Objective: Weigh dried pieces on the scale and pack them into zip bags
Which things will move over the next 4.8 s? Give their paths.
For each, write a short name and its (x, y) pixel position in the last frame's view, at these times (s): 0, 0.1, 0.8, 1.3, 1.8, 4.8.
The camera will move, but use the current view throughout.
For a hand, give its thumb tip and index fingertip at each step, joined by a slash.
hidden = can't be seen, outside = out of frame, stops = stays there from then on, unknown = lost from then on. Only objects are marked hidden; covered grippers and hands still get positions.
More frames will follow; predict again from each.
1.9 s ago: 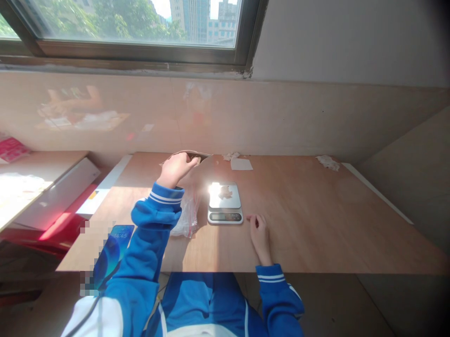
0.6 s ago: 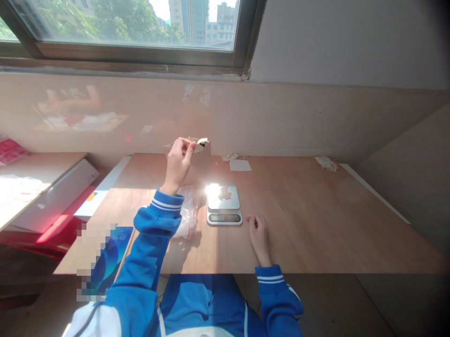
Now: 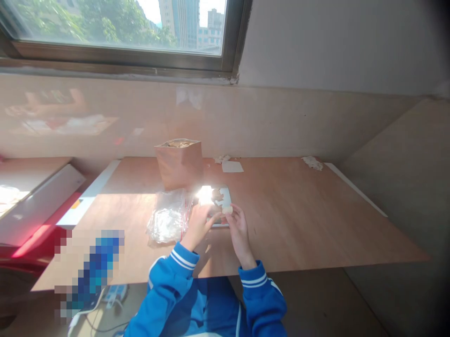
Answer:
round pale dried piece with dark stem: (226, 210) (227, 209) (227, 200) (226, 201) (226, 201) (250, 207)
small tan dried piece: (213, 212) (211, 210) (207, 204) stops
left hand: (221, 213)/(219, 214) (219, 212)/(220, 212) (206, 205)/(208, 202) (187, 208)/(191, 204) (181, 215)/(175, 212) (182, 156)/(181, 151)
right hand: (226, 212)/(230, 205) (228, 212)/(231, 204) (226, 205)/(230, 199) (249, 212)/(246, 209) (247, 213)/(242, 211) (246, 207)/(250, 204)

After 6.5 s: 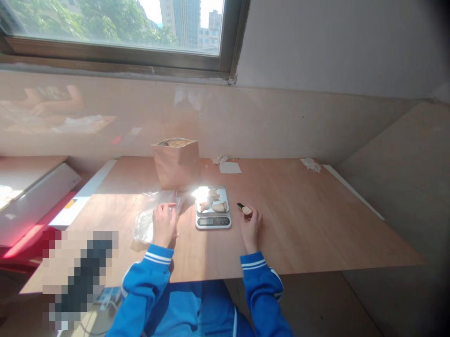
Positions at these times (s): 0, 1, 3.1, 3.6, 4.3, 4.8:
brown paper pouch: (176, 163) (176, 163) hidden hidden (175, 178) (178, 176)
oblong pale dried piece: (219, 208) (219, 208) hidden hidden hidden (250, 215)
left hand: (174, 210)/(175, 207) (164, 193)/(170, 188) unknown

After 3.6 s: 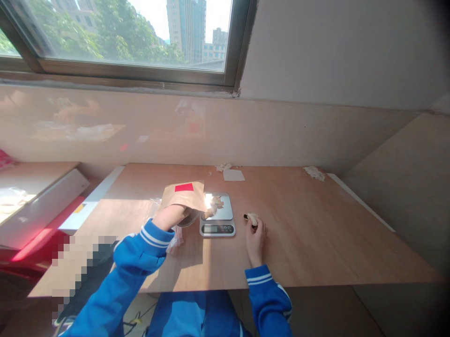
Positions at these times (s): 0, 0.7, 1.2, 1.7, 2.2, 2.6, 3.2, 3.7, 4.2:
brown paper pouch: hidden (183, 185) (186, 183) (185, 187) (186, 173) stops
oblong pale dried piece: hidden hidden (255, 224) (255, 224) (251, 222) (246, 224) stops
brownish dried piece: hidden hidden hidden hidden (174, 167) (206, 219) (214, 231) (217, 230) (216, 227)
right hand: (251, 221)/(251, 219) (251, 221)/(251, 219) (251, 220)/(252, 220) (252, 221)/(252, 220) (251, 223)/(250, 217) (244, 226)/(243, 215) (217, 235)/(217, 222) (216, 233)/(219, 225) (221, 231)/(223, 223)

